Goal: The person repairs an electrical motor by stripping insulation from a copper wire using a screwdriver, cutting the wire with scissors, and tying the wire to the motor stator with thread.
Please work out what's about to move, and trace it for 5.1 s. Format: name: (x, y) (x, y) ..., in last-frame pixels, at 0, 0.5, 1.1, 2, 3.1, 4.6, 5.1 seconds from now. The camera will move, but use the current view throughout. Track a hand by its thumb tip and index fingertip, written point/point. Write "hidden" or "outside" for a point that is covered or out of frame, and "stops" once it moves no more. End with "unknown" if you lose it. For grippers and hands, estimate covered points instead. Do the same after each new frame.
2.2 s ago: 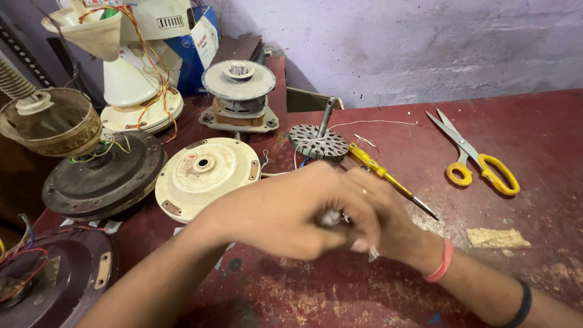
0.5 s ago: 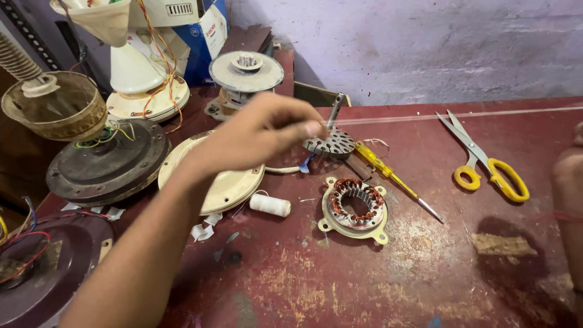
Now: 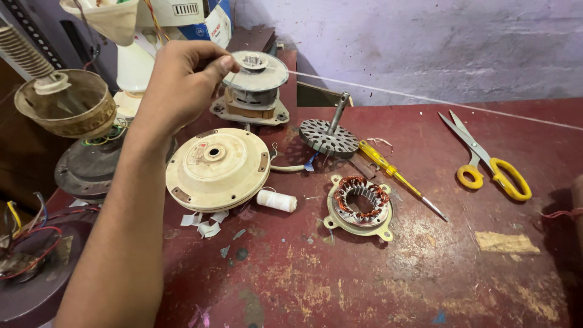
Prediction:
length of white thread: (419, 97) (407, 118) (400, 138) (384, 183) (403, 182) (385, 194) (383, 194)
left hand: (232, 61)/(236, 70) (217, 79)/(221, 92) (333, 129)/(328, 105) (403, 202)/(402, 161) (346, 208)/(358, 123) (345, 172)/(348, 168) (351, 188)/(357, 178)
right hand: (555, 110)/(545, 117) (561, 118)/(557, 123) (546, 93)/(557, 93) (394, 191)/(390, 187) (457, 128)/(449, 137) (375, 192)/(382, 193) (373, 192)/(376, 191)

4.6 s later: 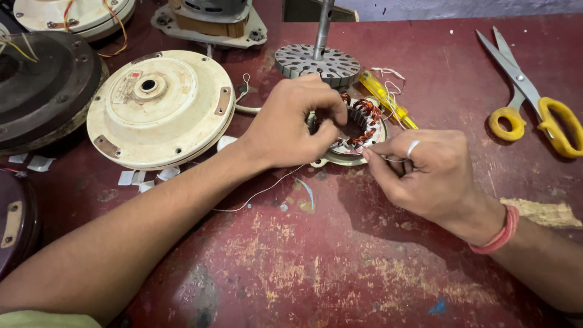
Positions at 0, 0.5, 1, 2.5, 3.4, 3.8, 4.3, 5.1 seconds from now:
length of white thread: (383, 157) (380, 156) (377, 159) (381, 135) (381, 128) (371, 148) (357, 151) (370, 159)
left hand: (330, 123)/(335, 118) (337, 146)/(346, 133) (337, 150)/(346, 135) (372, 120)/(380, 121) (341, 99)/(350, 95) (337, 129)/(345, 127) (338, 132)/(344, 130) (347, 132)/(364, 110)
right hand: (368, 153)/(378, 155) (366, 153)/(370, 151) (360, 155)/(365, 153) (383, 138)/(396, 144) (378, 150)/(381, 154) (373, 158)/(371, 165) (369, 155)/(370, 165) (354, 156)/(358, 157)

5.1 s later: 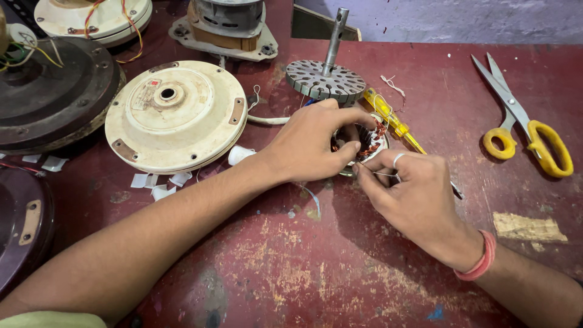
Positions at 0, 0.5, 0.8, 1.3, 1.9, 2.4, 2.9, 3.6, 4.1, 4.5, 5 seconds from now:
length of white thread: (375, 172) (392, 138) (396, 142) (408, 131) (401, 141) (401, 158) (405, 148) (400, 165) (403, 156) (402, 152) (402, 148)
left hand: (354, 146)/(371, 126) (361, 121)/(362, 116) (395, 132)/(398, 131) (389, 130)/(386, 138) (394, 141)/(389, 145) (391, 156)/(390, 151) (400, 148)/(396, 157) (384, 172)/(393, 162) (389, 160)/(394, 154) (390, 164)/(391, 156) (391, 149)/(388, 150)
right hand: (360, 168)/(364, 170) (394, 155)/(400, 163) (392, 148)/(399, 154) (420, 130)/(427, 121) (404, 144)/(411, 136) (413, 152)/(405, 150) (408, 146)/(418, 141) (407, 166)/(403, 164) (408, 161)/(415, 153) (408, 152)/(402, 158) (403, 149)/(412, 139)

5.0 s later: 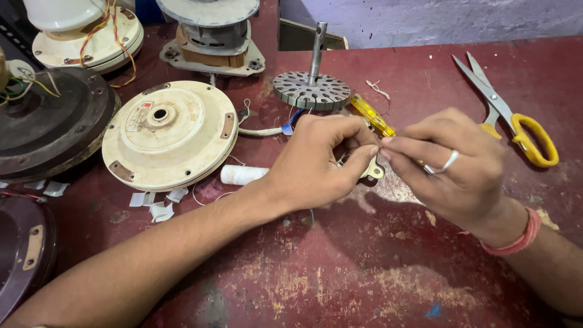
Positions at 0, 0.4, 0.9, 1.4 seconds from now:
length of white thread: (381, 149) (388, 145) (389, 134) (381, 145)
left hand: (371, 151)/(368, 151) (377, 150)/(376, 147) (378, 143)/(373, 143) (380, 159)/(375, 154)
right hand: (382, 150)/(389, 139) (401, 148)/(397, 148) (416, 132)/(406, 124) (396, 145)/(390, 140)

